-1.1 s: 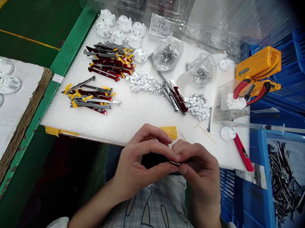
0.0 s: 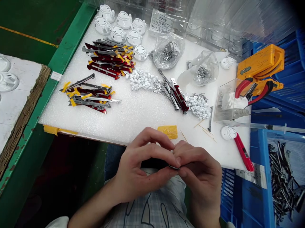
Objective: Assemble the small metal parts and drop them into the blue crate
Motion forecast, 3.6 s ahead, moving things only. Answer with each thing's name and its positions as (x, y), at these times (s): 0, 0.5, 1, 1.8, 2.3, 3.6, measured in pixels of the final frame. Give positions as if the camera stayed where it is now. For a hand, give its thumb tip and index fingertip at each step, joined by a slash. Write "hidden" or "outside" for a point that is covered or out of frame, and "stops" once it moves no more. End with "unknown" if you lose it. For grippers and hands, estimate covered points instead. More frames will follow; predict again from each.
thin dark metal strip: (173, 167) (165, 166) (153, 148) (157, 148) stops
wooden toothpick: (184, 137) (184, 137) (195, 135) (175, 136) (181, 137) (162, 149)
left hand: (185, 168)/(179, 171) (170, 162)/(162, 169) (158, 149)/(154, 152) (158, 149)/(159, 152) (158, 148)/(159, 152) (160, 149)/(159, 150)
right hand: (178, 170)/(176, 166) (176, 157)/(174, 153) (193, 135)/(191, 138) (173, 136)/(170, 137) (178, 136)/(178, 138) (170, 147)/(165, 151)

